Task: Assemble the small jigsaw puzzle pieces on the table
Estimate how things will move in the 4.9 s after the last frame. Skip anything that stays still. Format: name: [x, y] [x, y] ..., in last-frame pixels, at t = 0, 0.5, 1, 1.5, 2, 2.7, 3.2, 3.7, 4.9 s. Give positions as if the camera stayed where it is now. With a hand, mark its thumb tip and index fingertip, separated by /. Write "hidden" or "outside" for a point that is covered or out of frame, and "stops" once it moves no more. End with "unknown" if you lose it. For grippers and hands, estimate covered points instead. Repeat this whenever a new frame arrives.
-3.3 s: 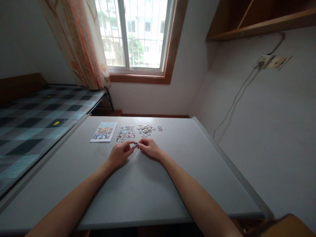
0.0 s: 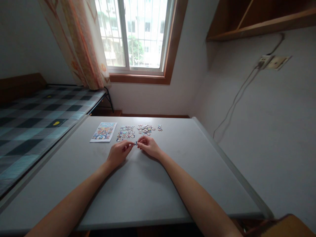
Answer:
dark blue jigsaw piece: [136, 143] [147, 136] [161, 133] [160, 132] [160, 133] [159, 132] [160, 131] hidden hidden
right hand: [137, 144]/[138, 144] [147, 136]/[146, 137] [163, 132]/[162, 133] [161, 134]/[159, 134] [161, 135]/[158, 134] [159, 136]/[158, 133] [158, 136]/[158, 132] [154, 136]/[152, 133] [151, 138]/[150, 137]

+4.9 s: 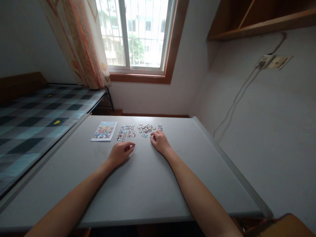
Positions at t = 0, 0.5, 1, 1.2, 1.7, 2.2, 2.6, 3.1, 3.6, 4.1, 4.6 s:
light-colored jigsaw piece: hidden hidden hidden hidden hidden [150, 135] [150, 136] [149, 137] [148, 138] [139, 143] [137, 145]
left hand: [133, 147]/[135, 147] [133, 147]/[135, 147] [134, 147]/[135, 147] [134, 147]/[135, 147] [134, 147]/[135, 147] [134, 147]/[135, 147] [134, 147]/[135, 147] [134, 148]/[135, 147] [134, 147]/[135, 147] [134, 147]/[136, 140] [135, 148]/[140, 144]
right hand: [152, 137]/[150, 136] [152, 138]/[152, 137] [152, 138]/[153, 138] [152, 138]/[153, 138] [153, 138]/[150, 134] [151, 138]/[149, 137] [150, 138]/[149, 138] [151, 139]/[149, 139] [150, 140]/[148, 140] [140, 143]/[138, 143] [138, 147]/[137, 147]

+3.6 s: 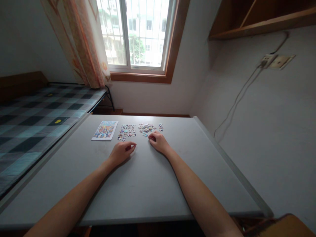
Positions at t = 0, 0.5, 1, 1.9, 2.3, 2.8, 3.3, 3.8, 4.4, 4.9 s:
light-colored jigsaw piece: [149, 138] [139, 142] [138, 145] stops
left hand: [135, 147]/[136, 147] [135, 146]/[137, 139] [136, 148]/[141, 143] [136, 147]/[136, 145] [135, 147]/[136, 147] stops
right hand: [151, 140]/[148, 139] [141, 143]/[139, 142] [139, 146]/[138, 147] stops

